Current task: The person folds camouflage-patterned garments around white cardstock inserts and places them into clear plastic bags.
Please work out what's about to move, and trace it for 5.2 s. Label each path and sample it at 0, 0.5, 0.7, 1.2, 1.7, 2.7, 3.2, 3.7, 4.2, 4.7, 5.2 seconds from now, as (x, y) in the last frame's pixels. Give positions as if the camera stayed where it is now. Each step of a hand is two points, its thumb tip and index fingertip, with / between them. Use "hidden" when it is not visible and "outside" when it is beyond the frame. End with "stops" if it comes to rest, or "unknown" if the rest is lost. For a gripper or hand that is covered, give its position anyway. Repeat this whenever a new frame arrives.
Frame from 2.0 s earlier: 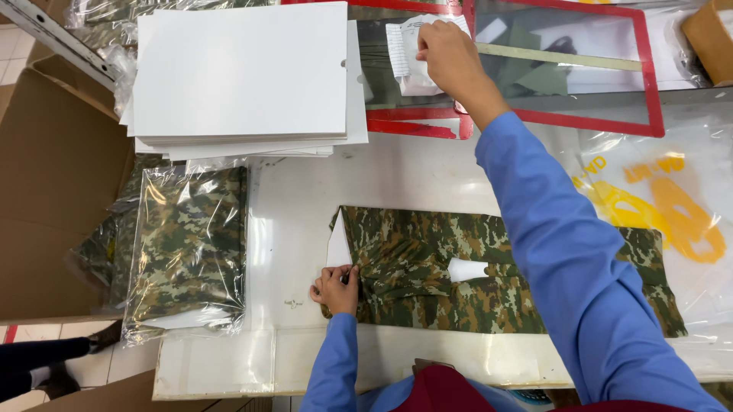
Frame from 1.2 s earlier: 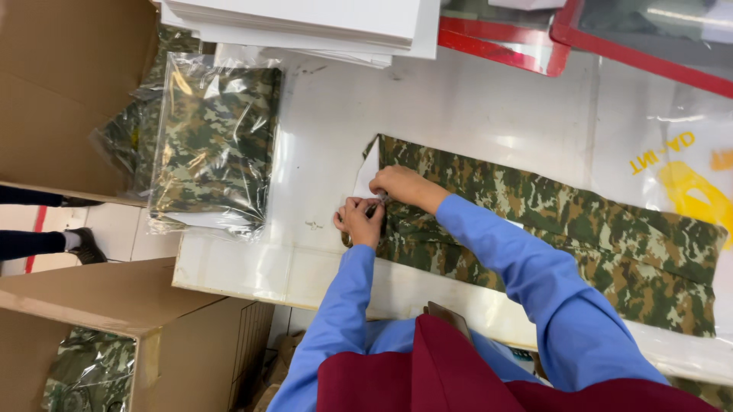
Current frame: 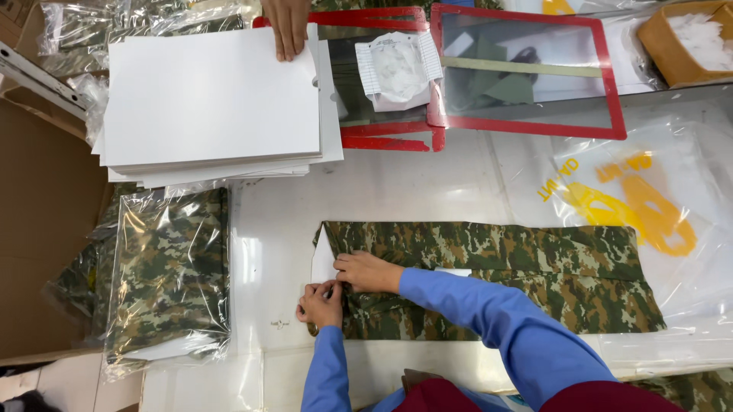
camouflage shirt folded around white card: (487, 278) (392, 264) (371, 259) (379, 240) (381, 238) (401, 266) (405, 271) stops
clear plastic bag with yellow logo: (619, 212) (619, 212) (619, 212) (619, 212) (619, 212) (595, 226) (416, 232) (419, 246) (392, 251) (388, 210) (380, 161)
left hand: (335, 280)/(329, 282) (263, 285)/(260, 287) (268, 289)/(265, 292) (338, 307)/(334, 298) (324, 271)/(311, 275) (370, 338)/(364, 324) (384, 289)/(388, 285) (397, 304)/(376, 289) (336, 334)/(326, 300) (324, 275)/(322, 267) (328, 194)/(314, 179)
right hand: (353, 278)/(343, 276) (518, 224)/(542, 221) (471, 204)/(483, 205) (416, 302)/(416, 284) (419, 280)/(426, 283) (574, 258)/(570, 255) (380, 281)/(373, 258) (410, 283)/(402, 284) (451, 292)/(448, 275) (460, 231)/(447, 228) (435, 169)/(437, 162)

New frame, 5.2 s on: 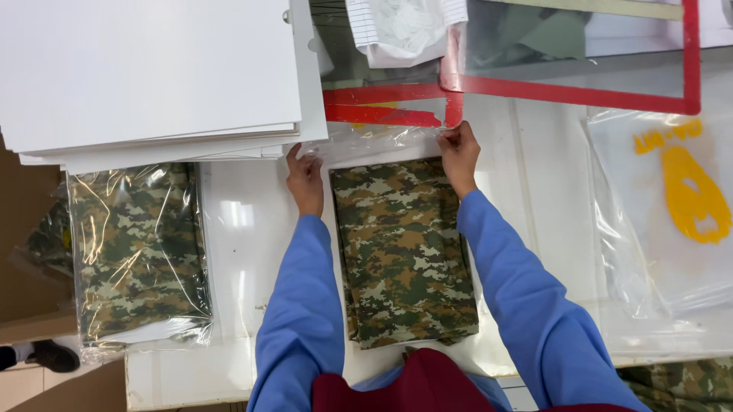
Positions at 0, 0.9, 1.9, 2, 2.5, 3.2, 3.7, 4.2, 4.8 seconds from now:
camouflage shirt folded around white card: (403, 252) (414, 275) (401, 273) (395, 282) (396, 291) (392, 312) outside outside (119, 244)
clear plastic bag with yellow logo: (378, 132) (361, 165) (370, 162) (366, 163) (367, 173) (388, 325) outside outside (116, 248)
left hand: (316, 164)/(299, 147) (375, 226)/(376, 187) (349, 209)/(346, 185) (323, 223)/(306, 204) (322, 232)/(305, 218) (359, 391)/(354, 369) outside outside (203, 290)/(194, 271)
right hand: (444, 137)/(447, 129) (458, 201)/(467, 185) (441, 197)/(438, 185) (435, 200)/(433, 191) (442, 205)/(437, 192) (487, 356)/(474, 345) (480, 347)/(459, 331) (49, 335)/(19, 351) (293, 376)/(287, 360)

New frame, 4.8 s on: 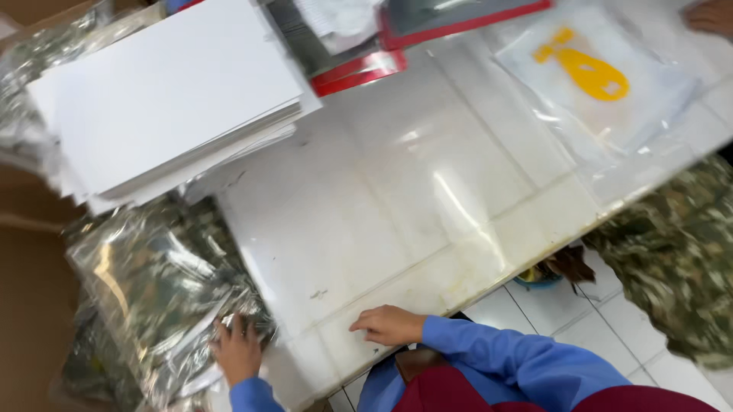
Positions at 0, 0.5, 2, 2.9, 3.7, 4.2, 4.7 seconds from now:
camouflage T-shirt: hidden outside outside (373, 173) (390, 193) (383, 194) (383, 194)
white cardstock sheet: (172, 94) (172, 94) (172, 94) (172, 94) (172, 94) (172, 94) (163, 143)
right hand: (364, 333)/(352, 325) (591, 250)/(591, 242) outside (532, 171)/(519, 150) (502, 219)/(503, 192) (296, 123)/(278, 106) (288, 88)/(272, 100)

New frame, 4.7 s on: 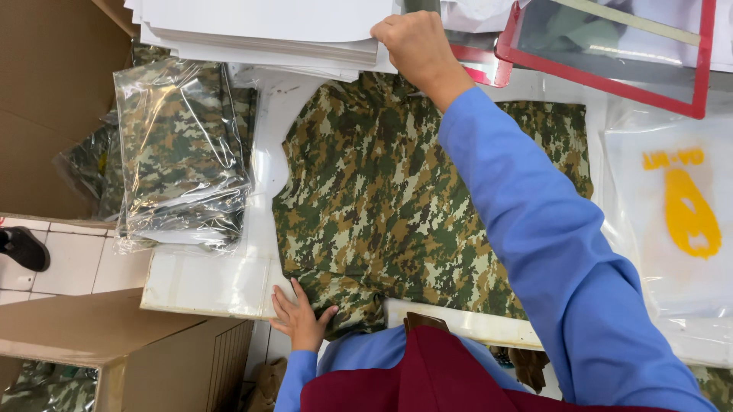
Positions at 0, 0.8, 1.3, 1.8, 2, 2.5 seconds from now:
white cardstock sheet: (269, 17) (275, 16) (292, 113) (398, 221) (393, 187) (363, 186)
left hand: (335, 303)/(292, 278) (337, 303)/(293, 277) (365, 297)/(307, 249) (401, 265)/(389, 250) (363, 272)/(321, 250) (364, 291)/(297, 255)
right hand: (414, 41)/(391, 43) (387, 38)/(394, 35) (433, 182)/(431, 189) (469, 247)/(483, 235) (451, 219)/(461, 204) (419, 208)/(438, 194)

